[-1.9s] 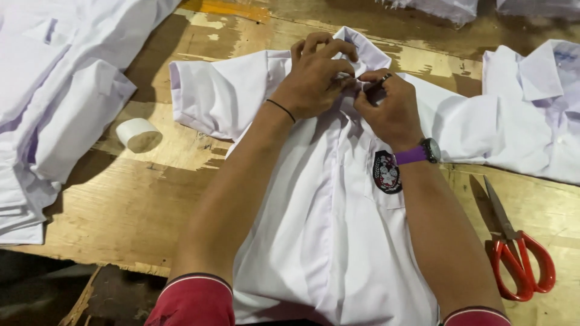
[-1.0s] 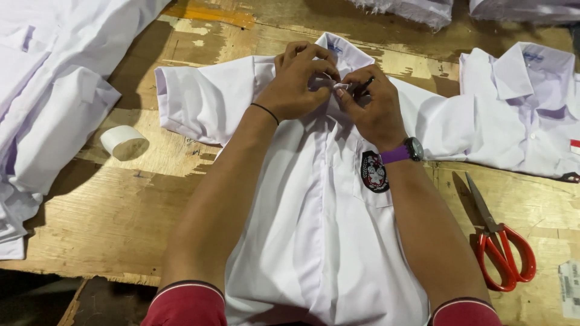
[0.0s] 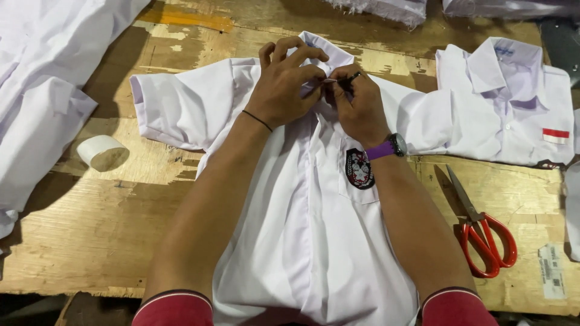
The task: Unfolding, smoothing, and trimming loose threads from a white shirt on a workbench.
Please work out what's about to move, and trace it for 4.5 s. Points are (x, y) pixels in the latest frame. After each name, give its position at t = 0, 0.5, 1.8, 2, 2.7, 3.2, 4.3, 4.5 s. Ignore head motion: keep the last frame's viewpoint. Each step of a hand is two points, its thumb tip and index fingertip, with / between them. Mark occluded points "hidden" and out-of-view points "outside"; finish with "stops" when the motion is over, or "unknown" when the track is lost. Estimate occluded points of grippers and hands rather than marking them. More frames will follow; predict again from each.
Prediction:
red-handled scissors: (477, 220) (477, 220) (477, 220) (477, 220) (477, 220) (472, 218) (399, 137) (396, 128)
left hand: (319, 85)/(318, 84) (318, 81)/(319, 77) (319, 88)/(324, 88) (325, 90)/(327, 88) (321, 89)/(326, 88) (326, 85)/(320, 84) (350, 83)/(356, 73) (353, 83)/(352, 78)
right hand: (335, 80)/(332, 82) (339, 90)/(333, 86) (333, 83)/(331, 82) (342, 78)/(332, 78) (335, 81)/(330, 81) (473, 218)/(477, 212) (396, 170)/(396, 126) (398, 155)/(397, 125)

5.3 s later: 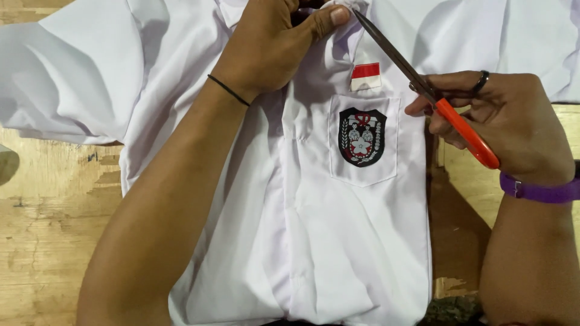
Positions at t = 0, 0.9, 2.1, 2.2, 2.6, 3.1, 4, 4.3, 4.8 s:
red-handled scissors: (430, 94) (428, 100) (429, 96) (426, 96) (416, 94) (411, 97) (409, 99) (407, 97) (421, 101)
left hand: (348, 8)/(305, 28) (350, 21)/(292, 36) (317, 35)/(311, 41) (327, 33)/(322, 37) (345, 26)/(340, 29) (350, 28)/(322, 42) (352, 28)/(345, 32) (349, 25)/(342, 29) (344, 24)/(329, 38)
right hand: (427, 122)/(418, 89) (428, 125)/(420, 89) (421, 124)/(424, 82) (417, 129)/(421, 81) (405, 132)/(418, 78) (406, 123)/(419, 80) (390, 131)/(414, 83) (400, 128)/(413, 81) (398, 147)/(424, 86)

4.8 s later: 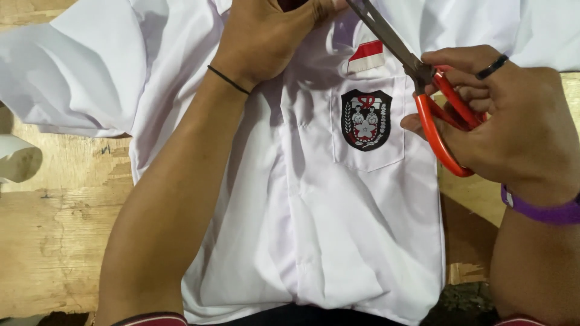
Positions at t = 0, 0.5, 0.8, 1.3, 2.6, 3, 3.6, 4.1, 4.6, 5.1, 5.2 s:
red-handled scissors: (420, 74) (424, 76) (426, 78) (423, 79) (408, 74) (403, 73) (403, 74) (399, 75) (410, 76) stops
left hand: outside/(323, 15) outside/(299, 14) outside/(297, 12) unknown
right hand: (400, 126)/(426, 59) (411, 120)/(429, 62) (417, 116)/(427, 67) (407, 116)/(425, 71) (375, 115)/(423, 63) (403, 104)/(419, 62) (374, 119)/(416, 65) (379, 111)/(412, 74) (393, 110)/(421, 70) stops

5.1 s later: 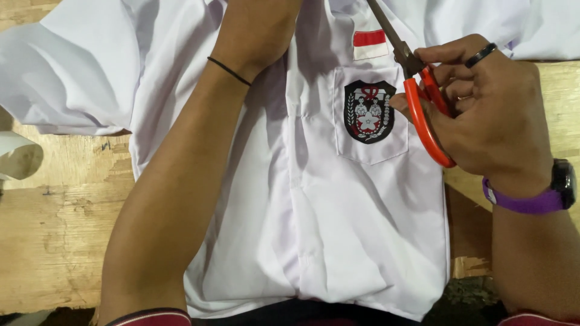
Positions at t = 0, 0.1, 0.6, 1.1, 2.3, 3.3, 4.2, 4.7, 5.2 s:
red-handled scissors: (411, 68) (411, 67) (417, 67) (412, 65) (556, 50) (558, 158) (558, 168) stops
left hand: (277, 54)/(265, 63) (277, 60)/(266, 68) (278, 70)/(269, 77) (279, 73)/(272, 78) (349, 13)/outside (341, 46)/outside (351, 47)/(349, 22) outside outside
right hand: (392, 101)/(425, 58) (393, 99)/(422, 60) (401, 102)/(424, 60) (402, 99)/(420, 63) outside (544, 178)/(578, 167) (379, 6)/(381, 20) outside outside

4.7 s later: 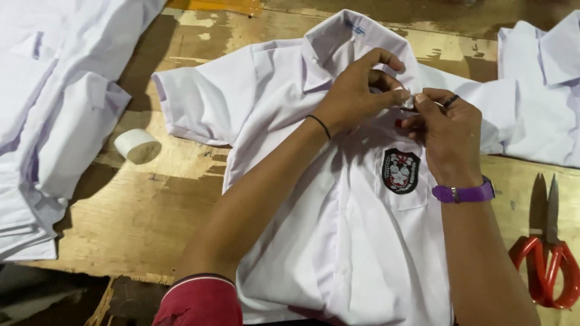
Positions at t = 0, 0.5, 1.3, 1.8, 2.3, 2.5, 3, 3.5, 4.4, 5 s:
left hand: (406, 96)/(399, 74) (407, 96)/(399, 78) (406, 105)/(383, 78) (406, 101)/(409, 81) (285, 52)/(308, 33) (298, 68)/(308, 33) (342, 63)/(332, 70) (348, 62)/(345, 80) (359, 84)/(353, 71) (357, 85)/(356, 73)
right hand: (417, 94)/(418, 95) (420, 97)/(438, 81) (415, 105)/(428, 104) (410, 116)/(419, 91) (421, 85)/(421, 99) (420, 77)/(417, 88) (369, 82)/(371, 74) (369, 83)/(378, 80) (370, 82)/(378, 80) (366, 86)/(371, 84)

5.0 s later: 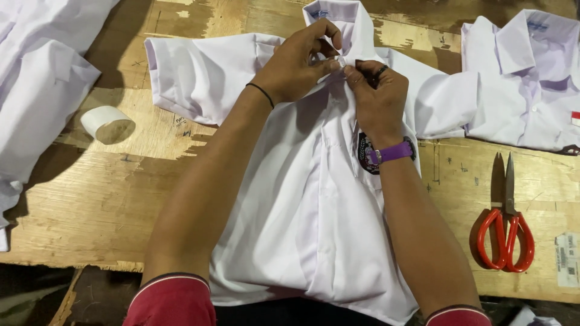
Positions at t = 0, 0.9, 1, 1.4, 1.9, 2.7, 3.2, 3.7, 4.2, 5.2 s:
left hand: (338, 65)/(337, 51) (343, 68)/(340, 44) (342, 69)/(340, 45) (344, 70)/(342, 47) (341, 71)/(337, 55) (343, 77)/(344, 66) (345, 77)/(345, 64) (345, 75)/(345, 65) (343, 76)/(350, 64) (357, 69)/(360, 61)
right hand: (346, 67)/(350, 66) (347, 67)/(354, 87) (345, 69)/(353, 86) (347, 71)/(352, 82) (352, 71)/(363, 91) (349, 73)/(355, 80) (348, 75)/(350, 65) (346, 77)/(351, 84) (355, 75)/(372, 100) (370, 63)/(370, 69)

